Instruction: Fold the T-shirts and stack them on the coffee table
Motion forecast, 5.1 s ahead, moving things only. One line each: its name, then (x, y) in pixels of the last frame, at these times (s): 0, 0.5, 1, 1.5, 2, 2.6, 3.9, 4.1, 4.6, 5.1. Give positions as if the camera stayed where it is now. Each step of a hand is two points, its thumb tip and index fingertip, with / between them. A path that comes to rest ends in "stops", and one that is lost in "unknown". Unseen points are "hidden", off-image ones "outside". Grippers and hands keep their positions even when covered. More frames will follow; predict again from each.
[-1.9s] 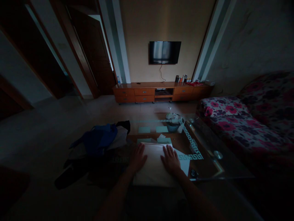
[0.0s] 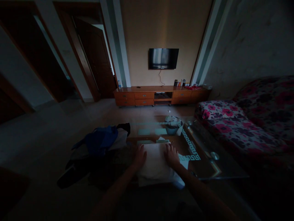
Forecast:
folded white T-shirt: (156, 163) (155, 159) (159, 160) (164, 157) (202, 158) (208, 156) stops
blue Yantai Marathon T-shirt: (99, 140) (99, 140) (99, 140) (99, 140) (99, 140) (99, 140) (155, 157) (160, 159) (155, 161) (157, 152)
left hand: (146, 153)/(145, 147) (149, 162)/(150, 150) (159, 174)/(157, 162) (146, 158)/(149, 156) (149, 162)/(154, 160) (149, 162)/(153, 160) (134, 142)/(139, 139) (141, 142)/(142, 136) (148, 148)/(150, 148) (134, 141)/(137, 142)
right hand: (165, 152)/(167, 146) (160, 155)/(162, 148) (162, 155)/(164, 147) (153, 160)/(159, 151) (190, 159)/(192, 150) (199, 159)/(200, 150) (159, 152)/(157, 153) (167, 143)/(162, 144) (164, 150)/(163, 145) (172, 145)/(171, 143)

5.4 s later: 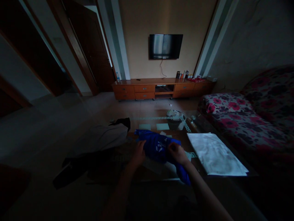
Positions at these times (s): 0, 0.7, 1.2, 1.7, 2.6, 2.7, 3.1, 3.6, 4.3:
blue Yantai Marathon T-shirt: (160, 149) (161, 151) (162, 154) (162, 153) (161, 155) (161, 154) (161, 154) (159, 159) (152, 130)
left hand: (144, 152)/(146, 142) (146, 147)/(148, 149) (146, 147)/(146, 145) (141, 141)/(142, 146) (133, 143)/(136, 141) (133, 143)/(136, 141) (134, 141)/(136, 140) (127, 147)/(133, 143) (87, 108)/(92, 100)
right hand: (169, 150)/(169, 148) (172, 142)/(171, 144) (177, 140)/(177, 143) (180, 139)/(181, 146) (178, 141)/(179, 147) (179, 140)/(180, 147) (181, 140)/(183, 146) (199, 155)/(192, 151) (248, 102)/(239, 98)

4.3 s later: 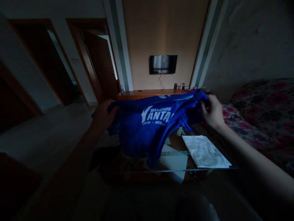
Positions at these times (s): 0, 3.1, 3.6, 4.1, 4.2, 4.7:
blue Yantai Marathon T-shirt: (151, 124) (161, 140) (160, 147) stops
left hand: (117, 109)/(118, 106) (129, 116)/(129, 117) (137, 125)/(136, 126) (146, 127)/(146, 122) (145, 126)/(145, 122) (143, 134)/(143, 133)
right hand: (199, 106)/(197, 104) (189, 110)/(190, 111) unknown

